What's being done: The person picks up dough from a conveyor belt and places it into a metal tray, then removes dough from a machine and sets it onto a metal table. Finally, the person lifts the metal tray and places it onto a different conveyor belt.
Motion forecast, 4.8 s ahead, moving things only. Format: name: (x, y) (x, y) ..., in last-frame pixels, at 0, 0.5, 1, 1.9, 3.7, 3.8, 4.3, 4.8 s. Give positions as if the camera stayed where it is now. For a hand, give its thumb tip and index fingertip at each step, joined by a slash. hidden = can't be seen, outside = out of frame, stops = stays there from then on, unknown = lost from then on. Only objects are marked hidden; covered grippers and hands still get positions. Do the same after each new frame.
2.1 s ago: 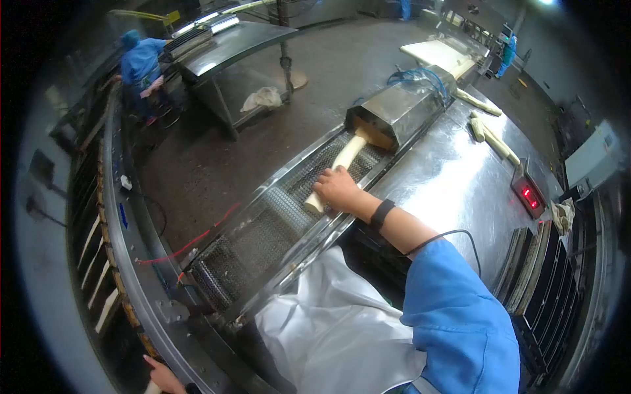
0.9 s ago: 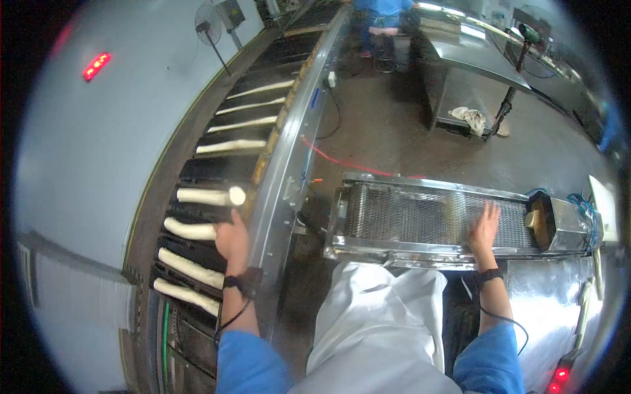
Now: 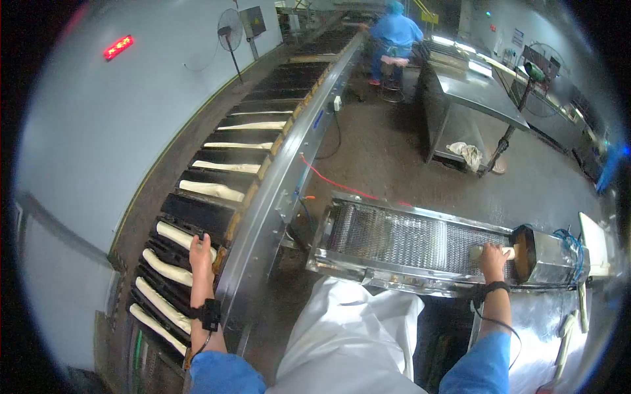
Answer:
pale dough log: (182, 239) (154, 252) (165, 254) (165, 254) hidden hidden hidden hidden
pale dough log: (493, 253) (490, 220) (179, 232) (179, 232) hidden hidden hidden hidden
black five-slot metal tray: hidden hidden hidden hidden (188, 237) (184, 247) (198, 238) (193, 216)
left hand: (206, 235)/(197, 235) (190, 269)/(172, 250) (176, 230)/(170, 227) (311, 123)/(301, 107) (154, 300)/(150, 305) (151, 306)/(150, 311) (154, 312)/(148, 308) (145, 318)/(144, 316)
right hand: (484, 259)/(486, 250) (496, 217)/(501, 198) (504, 152)/(421, 97) (474, 228)/(472, 224) (509, 286)/(508, 288) (489, 239)/(489, 239) (249, 164)/(259, 160) (251, 142)/(247, 139)

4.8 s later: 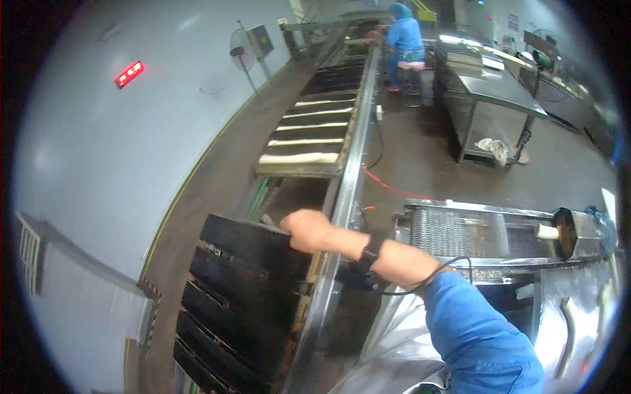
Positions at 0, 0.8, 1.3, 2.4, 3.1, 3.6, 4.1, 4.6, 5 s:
pale dough log: (569, 335) (569, 335) (569, 335) (565, 376) (554, 378) (515, 354) (223, 373) stops
pale dough log: (547, 232) (547, 232) (547, 232) (491, 360) outside (226, 325) outside stops
pale dough log: hidden hidden hidden (549, 285) (549, 285) (549, 285) (549, 285) (474, 280) (304, 266)
left hand: (212, 392)/(209, 389) outside unknown

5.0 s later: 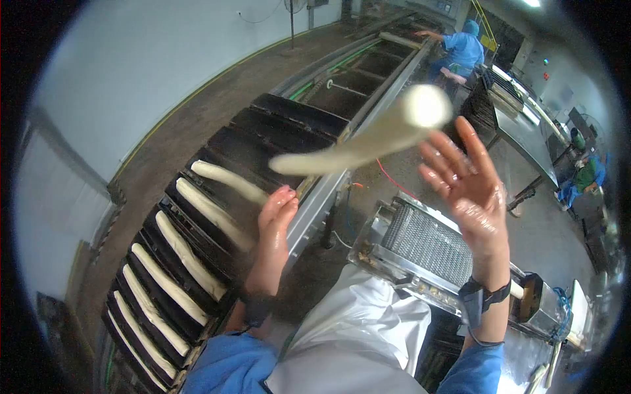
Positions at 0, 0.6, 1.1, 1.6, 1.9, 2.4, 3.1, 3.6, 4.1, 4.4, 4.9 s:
pale dough log: (365, 143) (256, 186) (227, 212) stops
pale dough log: (516, 290) (516, 290) (511, 277) (510, 219) (309, 164) (266, 187) stops
pale dough log: hidden hidden hidden hidden (527, 291) (527, 291) (508, 292) (420, 174) (260, 168) (244, 172) (211, 203)
left hand: (296, 204)/(289, 189) (282, 196)/(267, 180) (253, 233)/(239, 209) (281, 227)/(257, 209) (288, 213)/(262, 196) (292, 211)/(272, 197) (294, 208)/(274, 194) (288, 213)/(269, 199) (260, 224)/(237, 203) (299, 183)/(287, 171) (254, 216)/(254, 191)
right hand: (458, 209)/(459, 123) (457, 264)/(466, 246) (480, 272)/(483, 266) (502, 215)/(504, 196) (493, 220)/(476, 134) (486, 281)/(503, 265) (493, 286)/(496, 281) (571, 226)/(542, 142) (485, 302)/(497, 290) (481, 355)/(501, 353) (478, 357)/(503, 352)

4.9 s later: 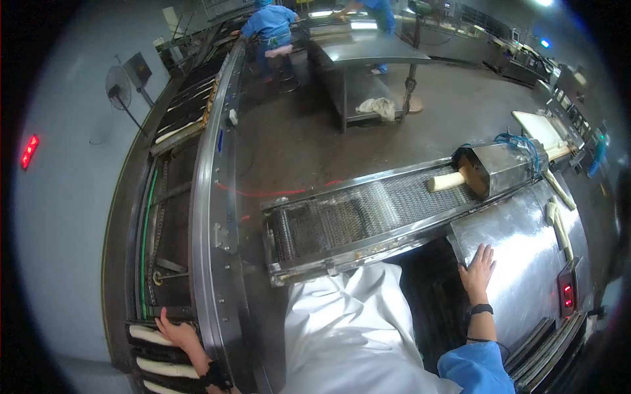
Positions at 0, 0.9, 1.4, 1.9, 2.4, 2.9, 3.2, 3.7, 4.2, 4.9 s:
pale dough log: (447, 181) (447, 181) (447, 181) (384, 198) (486, 235) (515, 230) stops
pale dough log: hidden hidden hidden hidden (476, 173) (476, 173) (463, 173) (466, 167) (503, 236) (484, 237)
left hand: (179, 322)/(163, 307) (223, 253)/(218, 238) (223, 253)/(217, 237) (220, 255)/(214, 240) (216, 252)/(212, 236) (215, 249)/(210, 234) stops
right hand: (463, 268)/(486, 245) (453, 242)/(470, 213) (447, 222)/(463, 203) (332, 220)/(329, 209) (495, 277)/(503, 273) (484, 255)/(485, 252) (413, 196)/(413, 182) (439, 188)/(445, 177) (507, 278)/(523, 272) (475, 288)/(490, 271)

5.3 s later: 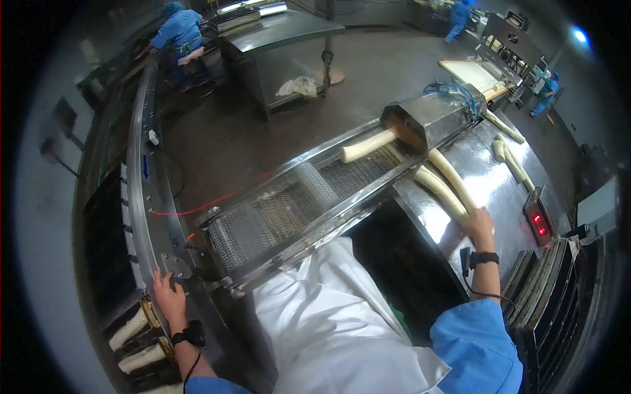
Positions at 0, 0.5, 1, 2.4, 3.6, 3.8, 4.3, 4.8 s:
pale dough log: (452, 177) (452, 177) (452, 177) (452, 177) (452, 177) (452, 177) (452, 177) (463, 187)
pale dough log: (441, 195) (439, 189) (446, 196) (512, 105) (493, 157) stops
pale dough log: (368, 145) (368, 145) (356, 157) (465, 180) (465, 180) (465, 180) (465, 180) (460, 192)
pale dough log: hidden hidden hidden (370, 146) (415, 178) (431, 194) (431, 185) (426, 200)
left hand: (175, 287)/(169, 276) (235, 262)/(233, 247) (300, 198)/(292, 175) (159, 382)/(152, 385) (127, 299)/(125, 314) (126, 275)/(115, 277) (252, 252)/(242, 232) (446, 237)/(437, 230)
right hand: (460, 220)/(464, 214) (431, 192)/(431, 176) (446, 190)/(451, 178) (517, 110)/(520, 108) (452, 193)/(458, 187) (462, 236)/(477, 225) (451, 215)/(475, 190) (447, 238)/(460, 231)

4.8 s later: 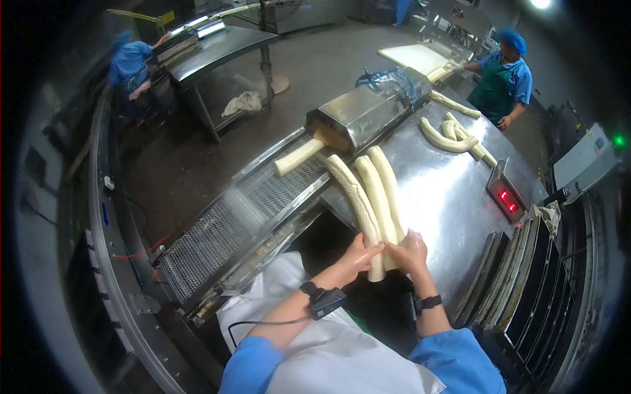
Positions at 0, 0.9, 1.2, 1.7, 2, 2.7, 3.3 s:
pale dough log: (388, 187) (95, 355) outside stops
pale dough log: (376, 197) (119, 382) outside outside outside outside outside
pale dough log: (359, 204) outside outside outside outside stops
pale dough log: (299, 157) (299, 157) (299, 157) (264, 179) (247, 203) (104, 235) (109, 351)
left hand: (380, 244)/(374, 236) outside/(116, 384) outside outside outside outside (149, 379)/(135, 380)
right hand: (385, 243)/(403, 231) (106, 380)/(96, 363) (116, 361)/(111, 350) (211, 237)/(201, 225) (206, 260)/(197, 248) (72, 278)/(71, 267) (208, 214)/(195, 200)

